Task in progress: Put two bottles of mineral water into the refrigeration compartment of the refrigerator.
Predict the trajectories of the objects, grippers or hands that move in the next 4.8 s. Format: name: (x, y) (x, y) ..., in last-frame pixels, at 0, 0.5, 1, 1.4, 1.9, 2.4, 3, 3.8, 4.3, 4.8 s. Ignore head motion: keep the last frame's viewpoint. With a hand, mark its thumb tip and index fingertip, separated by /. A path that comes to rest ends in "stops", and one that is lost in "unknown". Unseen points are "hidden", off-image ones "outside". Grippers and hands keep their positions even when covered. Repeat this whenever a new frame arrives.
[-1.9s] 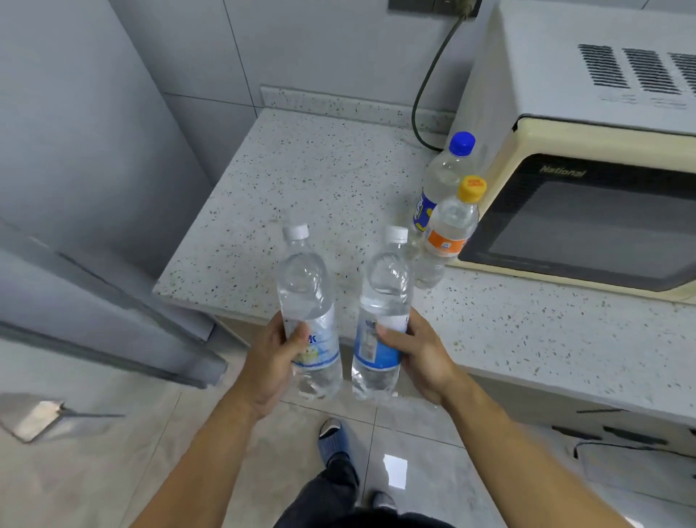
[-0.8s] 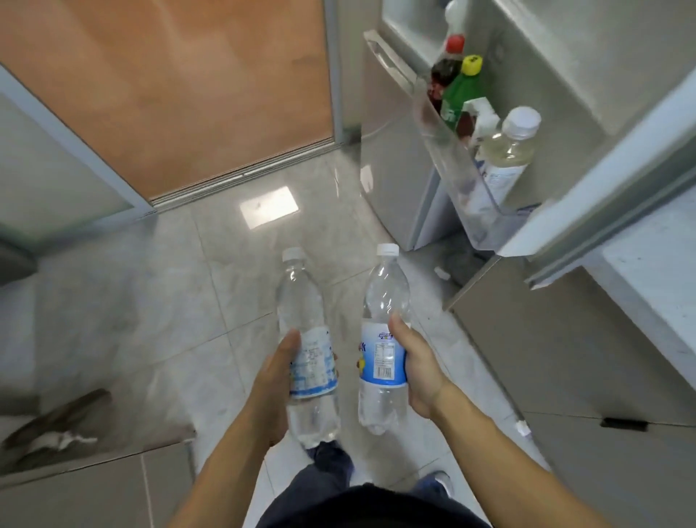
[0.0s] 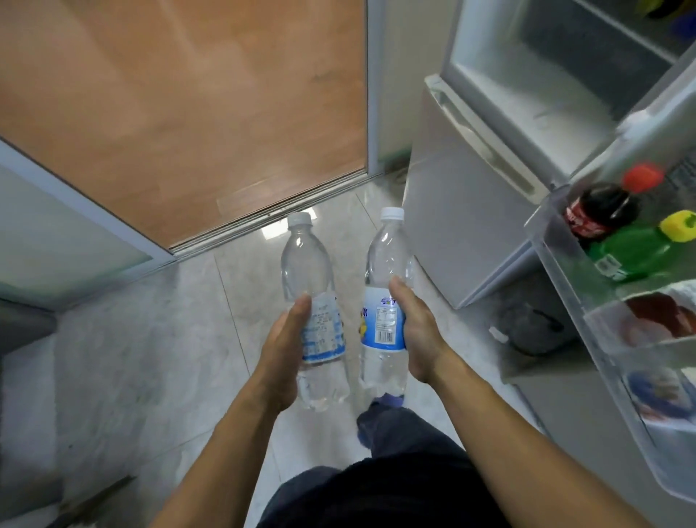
water bottle with white label: (314, 316) (386, 152) outside outside outside outside outside stops
water bottle with blue label: (386, 307) (456, 159) (543, 26) outside outside outside outside outside outside outside
left hand: (307, 298)/(329, 304) (392, 126)/(399, 158) outside outside outside outside outside outside outside outside
right hand: (388, 284)/(363, 300) (460, 136)/(440, 162) (526, 4)/(547, 25) outside outside outside outside outside outside outside

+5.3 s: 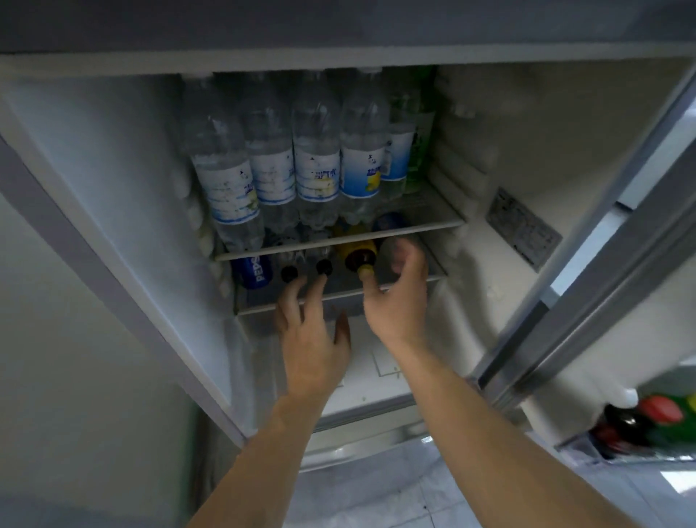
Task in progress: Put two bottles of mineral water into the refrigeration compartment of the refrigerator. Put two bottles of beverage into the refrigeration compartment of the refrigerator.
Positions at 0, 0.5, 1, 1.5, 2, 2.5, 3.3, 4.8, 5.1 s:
left hand: (341, 321)/(323, 280) (499, 491)/(494, 437) outside outside outside outside outside outside outside
right hand: (364, 270)/(396, 240) (589, 499)/(606, 488) outside outside outside outside outside outside outside

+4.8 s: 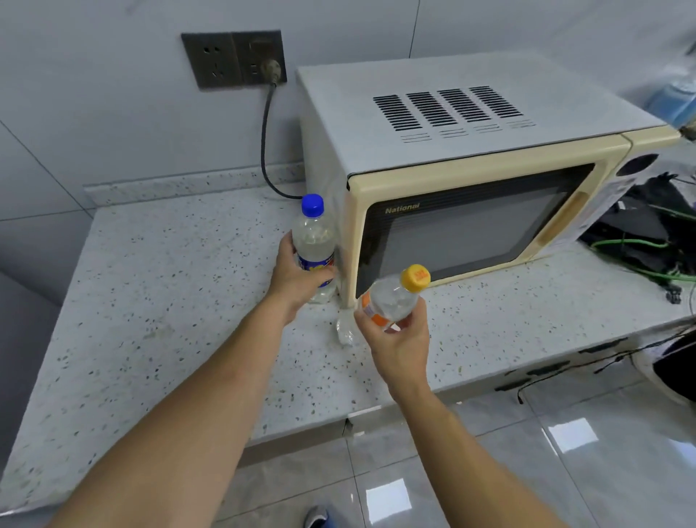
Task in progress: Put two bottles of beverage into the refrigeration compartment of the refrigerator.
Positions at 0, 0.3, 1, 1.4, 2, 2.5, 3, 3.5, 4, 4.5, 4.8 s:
blue-capped Pepsi bottle: (315, 250) (310, 265) outside outside hidden hidden hidden outside outside outside outside
yellow-capped bottle with orange label: (381, 305) (391, 307) (359, 403) outside outside hidden hidden outside outside outside outside
left hand: (338, 269)/(305, 231) (337, 275)/(303, 250) outside/(241, 501) outside unknown
right hand: (358, 311)/(388, 295) (366, 313)/(397, 290) (355, 428)/(359, 416) outside unknown

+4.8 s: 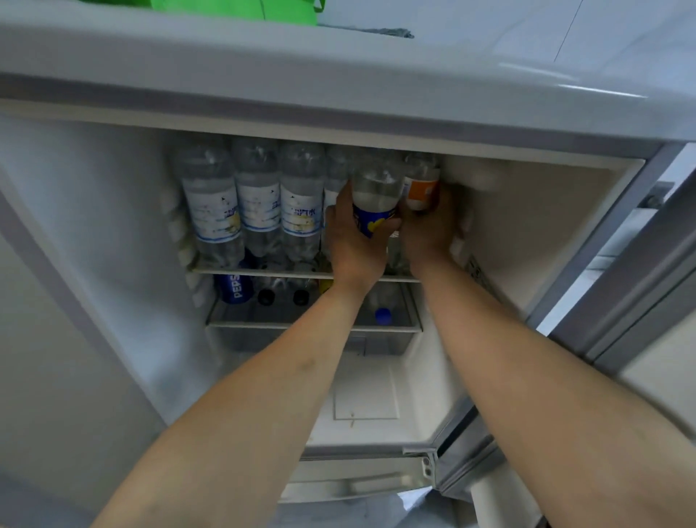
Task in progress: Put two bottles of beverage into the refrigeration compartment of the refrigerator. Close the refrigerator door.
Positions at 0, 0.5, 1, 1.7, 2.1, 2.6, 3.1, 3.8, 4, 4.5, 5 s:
upper refrigerator door: (647, 337) (647, 337) (647, 337) (647, 337) (647, 337) (647, 337) (647, 337) (647, 337) (647, 337) outside hidden
left hand: (397, 222)/(355, 186) (390, 240)/(353, 195) (392, 243)/(354, 199) (344, 268)/(326, 237) (314, 290)/(302, 264) (314, 336)/(304, 310) (426, 417)/(427, 390) outside outside outside outside
right hand: (396, 199)/(421, 186) (395, 228)/(404, 221) (397, 228)/(403, 221) (391, 232)/(406, 226) (365, 259)/(384, 250) (369, 321)/(381, 311) (430, 446)/(435, 444) outside outside outside unknown

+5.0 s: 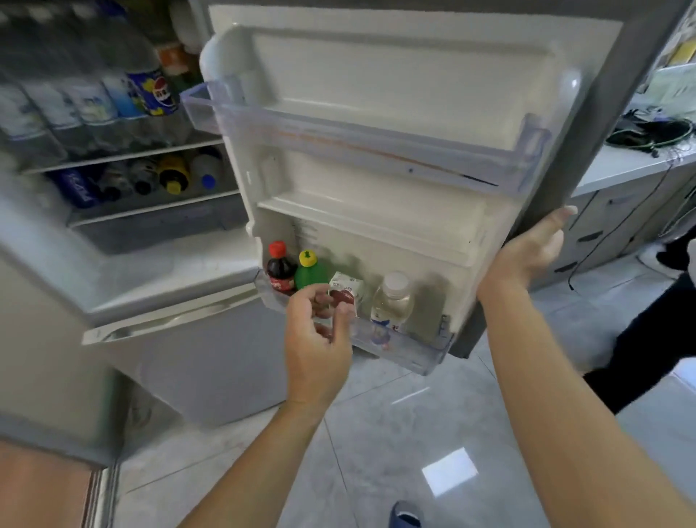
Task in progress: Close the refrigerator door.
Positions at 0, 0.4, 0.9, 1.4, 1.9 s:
upper refrigerator door: (391, 185) (315, 267) (55, 300) (36, 202) (94, 143)
left hand: (344, 304)/(335, 288) (288, 414)/(266, 405) (80, 492)/(32, 476) outside (42, 228)/outside
right hand: (568, 210)/(531, 214) (448, 355)/(438, 364) (92, 433)/(153, 369) (97, 260)/(114, 227) (122, 191)/(131, 157)

